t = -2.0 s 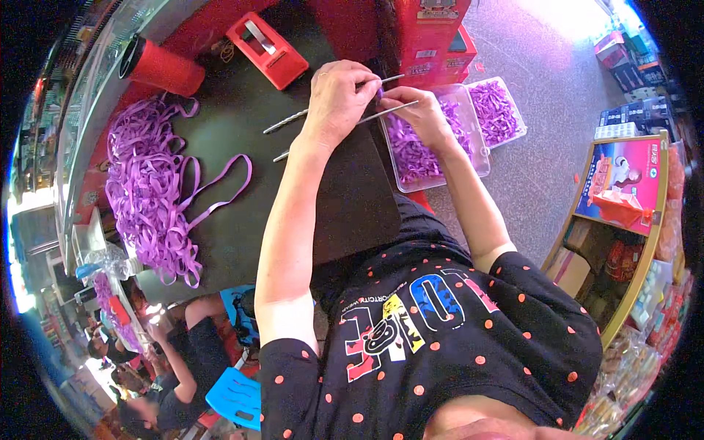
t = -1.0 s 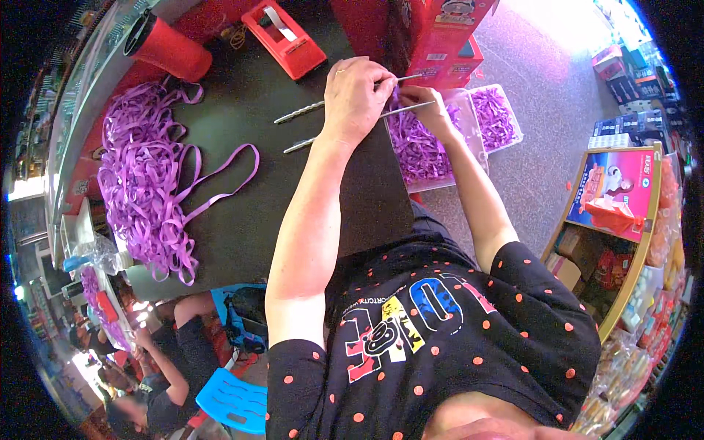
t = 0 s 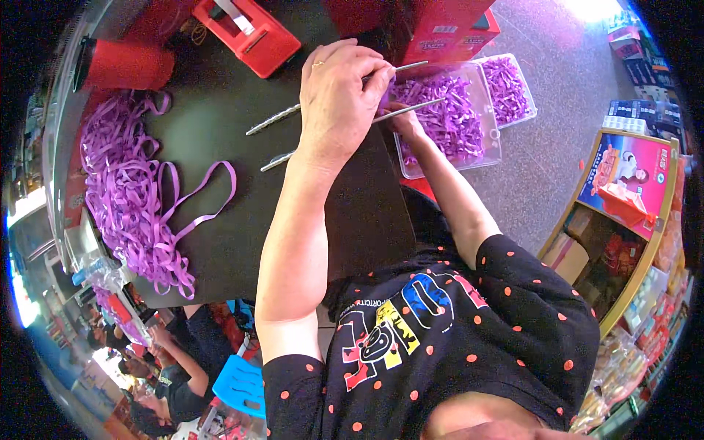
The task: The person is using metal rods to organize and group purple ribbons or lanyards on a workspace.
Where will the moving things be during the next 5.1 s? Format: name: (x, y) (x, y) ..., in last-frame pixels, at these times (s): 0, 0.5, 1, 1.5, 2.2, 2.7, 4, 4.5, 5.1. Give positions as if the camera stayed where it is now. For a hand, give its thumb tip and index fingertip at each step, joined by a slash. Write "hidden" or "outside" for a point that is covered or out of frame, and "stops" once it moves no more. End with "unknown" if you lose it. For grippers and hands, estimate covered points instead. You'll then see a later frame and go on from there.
purple lanyard: (386, 97) (381, 93) (384, 108) (402, 125) (418, 148) (419, 154) (415, 158) (429, 189) (369, 9)
left hand: (391, 71)/(383, 63) (376, 75)/(369, 68) (377, 74)/(369, 66) (376, 63)/(370, 57) (377, 54)/(373, 54) (375, 54)/(371, 49) (379, 50)/(370, 48) (378, 48)/(370, 46) (378, 62)/(375, 63)
right hand: (379, 113)/(380, 113) (380, 110)/(381, 108) (390, 144)/(391, 141) (424, 191)/(423, 184) (442, 220)/(443, 200) (438, 212)/(438, 200) (434, 239)/(431, 226) (455, 301)/(451, 291) unknown

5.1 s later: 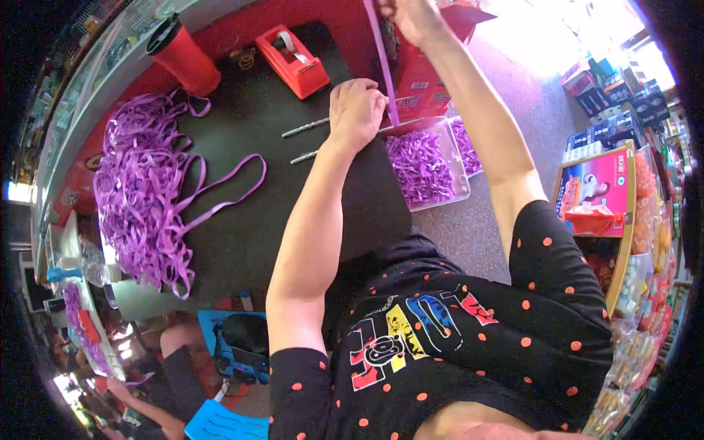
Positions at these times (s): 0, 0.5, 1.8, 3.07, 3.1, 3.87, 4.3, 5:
purple lanyard: (384, 60) (375, 98) (389, 124) (407, 146) (409, 147) (391, 92) (398, 113) (396, 118)
left hand: (384, 99)/(380, 102) (371, 110)/(375, 102) (372, 112)/(382, 101) (377, 106)/(386, 98) (377, 105)/(386, 98) (374, 104)/(384, 92) (360, 90)/(368, 69) (410, 141)/(417, 139)
right hand: outside (369, 41)/(356, 43) (366, 100)/(355, 97) (447, 203)/(435, 171) (446, 205)/(433, 173) (414, 37)/(397, 24) (407, 85)/(399, 75) (418, 122)/(413, 124)

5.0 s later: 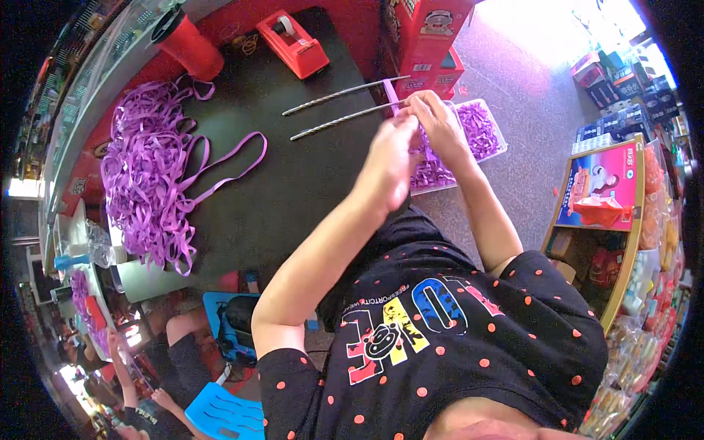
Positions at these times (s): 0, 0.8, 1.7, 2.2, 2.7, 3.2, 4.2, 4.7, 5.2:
piece of clear tape: hidden hidden (298, 31) (309, 35) (321, 43) (339, 48) (411, 108) (414, 117) (417, 118)
left hand: (406, 118)/(414, 117) (373, 101)/(410, 95) unknown
right hand: (415, 101)/(411, 103) (413, 92)/(412, 96) (302, 29)/(310, 34) (317, 37)/(324, 44) (324, 46)/(330, 50) (341, 47)/(350, 50) (418, 117)/(416, 114) (423, 124)/(421, 120) (430, 119)/(423, 118)

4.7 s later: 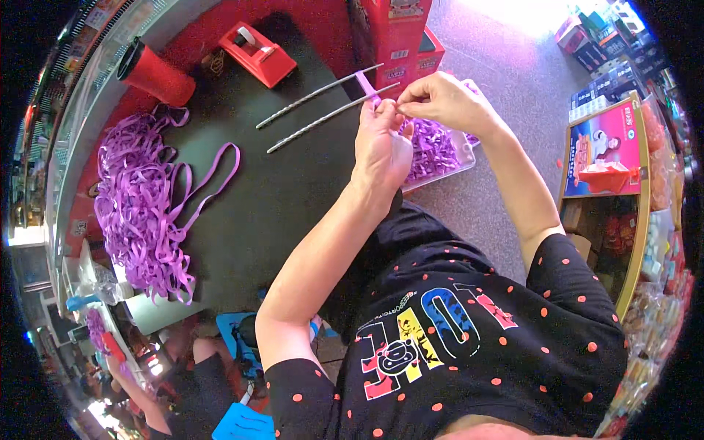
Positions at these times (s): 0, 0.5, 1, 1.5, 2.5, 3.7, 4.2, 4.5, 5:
piece of clear tape: (395, 107) (398, 107) (368, 73) (369, 86) hidden hidden hidden hidden hidden
left hand: (388, 101)/(381, 97) (392, 102)/(382, 95) (399, 104)/(374, 90) (405, 105)/(382, 91) (399, 112)/(378, 99) (409, 111)/(385, 93) (408, 122)/(381, 89) (402, 121)/(382, 90) (396, 121)/(381, 93)
right hand: (405, 112)/(404, 109) (413, 106)/(405, 106) (374, 75)/(376, 79) (367, 83)/(378, 85) (370, 94)/(353, 101) (383, 82)/(381, 85) (381, 78)/(386, 84) (385, 73)/(388, 82) (369, 92)/(367, 98)

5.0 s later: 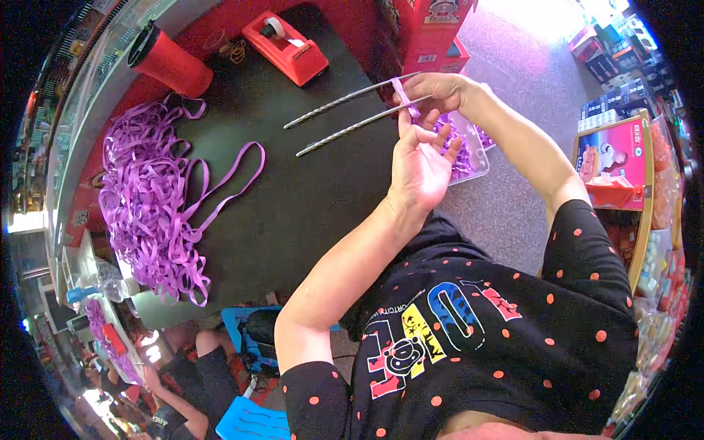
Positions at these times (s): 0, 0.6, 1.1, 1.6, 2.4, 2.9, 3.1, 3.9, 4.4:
purple lanyard: (239, 176) (239, 176) (239, 176) (239, 176) (239, 176) (239, 176) (275, 214) (287, 192) (284, 188)
left hand: (433, 135)/(416, 102) (436, 132)/(418, 101) (433, 128)/(416, 99) (433, 130)/(422, 100) (432, 188)/(439, 142) (258, 209)/(222, 197) (349, 234)/(316, 207) (295, 299)/(299, 301) (341, 225)/(343, 195)
right hand: (401, 98)/(397, 103) (425, 101)/(420, 98) (414, 92)/(402, 88) (431, 97)/(418, 91) (403, 84)/(409, 86) (467, 81)/(470, 83) (480, 92)/(476, 86) (334, 241)/(337, 209) (387, 235)/(382, 230)

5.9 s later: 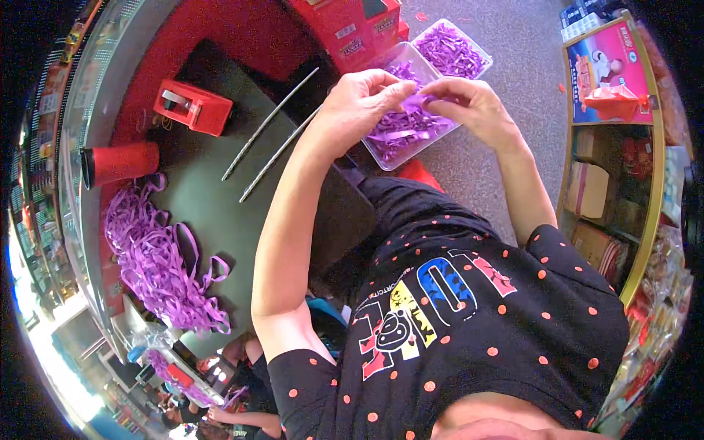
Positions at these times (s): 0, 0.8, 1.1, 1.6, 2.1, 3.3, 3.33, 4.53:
purple lanyard: (414, 100) (325, 73) (319, 105) (308, 88) (311, 90) (312, 101) (312, 101) (313, 95)
left hand: (412, 87)/(409, 91) (308, 63)/(305, 68) (290, 67)/(285, 55) (292, 81)/(291, 76) (295, 82)/(294, 80) (297, 88)/(295, 86) stops
right hand: (431, 108)/(420, 95) (343, 75)/(339, 80) (322, 83)/(319, 92) (319, 87)/(314, 96) (325, 86)/(317, 97) (319, 95)/(313, 98) (318, 94)/(314, 98) (317, 94)/(317, 87)

